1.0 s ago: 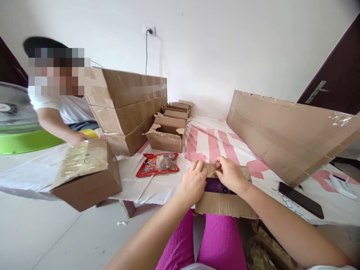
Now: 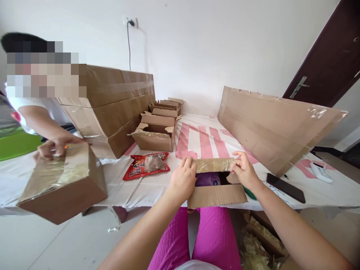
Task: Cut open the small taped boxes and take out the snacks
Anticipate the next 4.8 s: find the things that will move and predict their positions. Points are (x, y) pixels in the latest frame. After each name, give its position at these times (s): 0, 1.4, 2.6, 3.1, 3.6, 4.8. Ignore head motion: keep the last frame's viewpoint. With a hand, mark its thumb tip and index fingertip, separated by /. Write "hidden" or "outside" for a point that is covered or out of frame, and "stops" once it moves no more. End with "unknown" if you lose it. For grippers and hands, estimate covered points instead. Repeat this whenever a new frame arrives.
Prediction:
small cardboard box with taped flaps: (216, 184) (214, 184) (216, 176) (214, 171) (212, 176) (216, 183)
left hand: (194, 175)/(196, 169) (193, 176)/(196, 169) (210, 176)/(209, 179) (212, 182)/(201, 179) (196, 187)/(190, 176) (205, 201)/(200, 181)
right hand: (232, 165)/(232, 156) (223, 170)/(223, 173) unknown

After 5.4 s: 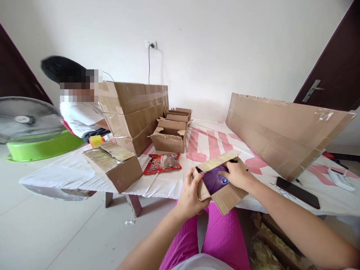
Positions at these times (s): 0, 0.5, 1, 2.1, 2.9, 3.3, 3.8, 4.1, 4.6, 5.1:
small cardboard box with taped flaps: (219, 182) (172, 168) (171, 172) (171, 172) (168, 163) (166, 155) (168, 149) (171, 149) (198, 161) (204, 157)
purple packet: (215, 179) (241, 158) (227, 179) (225, 165) (218, 167) (217, 166) (217, 165) (215, 167) (209, 189) (210, 179)
open empty cardboard box: (169, 137) (169, 137) (169, 137) (169, 137) (169, 137) (172, 130) (173, 130) (173, 130) (173, 130) (168, 140)
left hand: (205, 198)/(203, 174) (153, 176)/(146, 157) (182, 209)/(184, 202) (222, 183)/(214, 168) (171, 177)/(164, 175) (168, 166)/(162, 166) (167, 163)/(161, 162) (166, 157)/(170, 148) (197, 165)/(199, 166) (170, 150)/(173, 144)
right hand: (219, 171)/(221, 169) (251, 160)/(250, 163) (232, 184)/(232, 182) (228, 158)/(229, 160) (223, 165)/(225, 167) unknown

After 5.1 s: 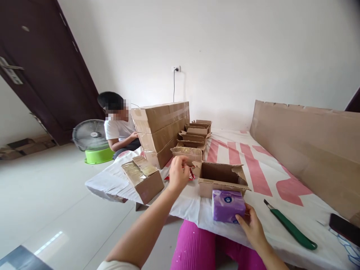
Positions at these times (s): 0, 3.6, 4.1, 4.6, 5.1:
small cardboard box with taped flaps: (221, 180) (184, 149) stops
purple packet: (228, 206) (184, 164) (181, 163) stops
small cardboard box with glossy tape: (143, 178) (143, 178) (143, 178) (145, 179) (208, 197)
open empty cardboard box: (187, 155) (190, 138) stops
left hand: (187, 168)/(190, 162) (197, 173)/(196, 165) (194, 182)/(194, 169) (139, 159)/(131, 162) (192, 189)/(188, 177)
right hand: (237, 214)/(241, 204) (196, 181)/(197, 170) (196, 219)/(194, 200) (197, 231)/(193, 206) (226, 216)/(235, 190)

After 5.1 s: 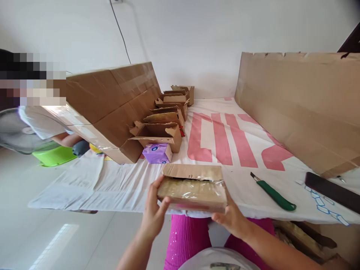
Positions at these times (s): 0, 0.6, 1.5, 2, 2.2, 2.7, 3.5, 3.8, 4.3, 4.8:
small cardboard box with glossy tape: (193, 189) (220, 182) (221, 180) (213, 181) (215, 181) (218, 180) stops
green utility knife: (274, 194) (274, 194) (258, 159) (207, 168) (219, 170) (255, 177) (264, 173) (273, 173) (262, 189) hidden
left hand: (168, 194)/(162, 177) (199, 196)/(186, 168) (198, 197)/(192, 169) (198, 198)/(191, 168) (198, 198)/(191, 169) (198, 195)/(192, 169) (197, 194)/(192, 169) (197, 193)/(192, 169) (194, 188)/(188, 180) (203, 179)/(199, 183)
right hand: (214, 219)/(223, 178) (234, 200)/(234, 193) (265, 165)/(261, 150) (214, 174)/(201, 169) (232, 173)/(214, 172) (272, 178)/(249, 175) (276, 179)/(253, 178) (292, 176)/(270, 171) (259, 190)/(253, 184) (247, 190)/(250, 181)

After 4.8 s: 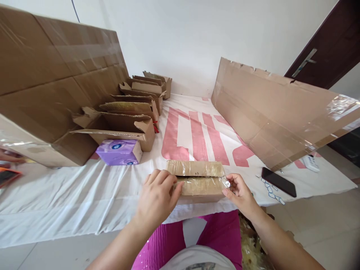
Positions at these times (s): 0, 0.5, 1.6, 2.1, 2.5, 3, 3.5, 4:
green utility knife: hidden hidden (238, 183) (239, 172) (244, 169) (235, 184) (237, 185) (241, 185)
left hand: (182, 182)/(177, 187) (195, 184)/(191, 178) (196, 190)/(189, 180) (195, 189)/(188, 180) (195, 190)/(188, 181) (194, 192)/(189, 183) stops
right hand: (224, 189)/(226, 179) (223, 191)/(228, 180) (245, 190)/(236, 179) (240, 174)/(239, 174) (245, 171)/(246, 172) (232, 187)/(229, 179) (224, 183)/(229, 189) (243, 193)/(242, 192)

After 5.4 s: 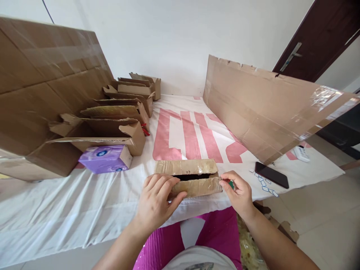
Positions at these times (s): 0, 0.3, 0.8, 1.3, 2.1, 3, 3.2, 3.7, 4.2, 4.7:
small cardboard box with glossy tape: (189, 178) (189, 179) (189, 178) (189, 179) (189, 180) (186, 187) (185, 187) (183, 177) (190, 185) (191, 186)
left hand: (182, 190)/(179, 182) (183, 191)/(179, 183) (183, 190)/(179, 182) (182, 190)/(178, 183) (183, 191)/(179, 183) (174, 220)/(175, 216) (171, 221)/(176, 215) (170, 226)/(174, 219) (156, 186)/(158, 172) (157, 183)/(157, 179)
right hand: (222, 181)/(221, 178) (220, 179)/(221, 181) (229, 187)/(225, 188) (223, 185)/(222, 188) (228, 179)/(224, 179) (219, 205)/(217, 205) (212, 195)/(207, 192) (199, 175)/(198, 155) stops

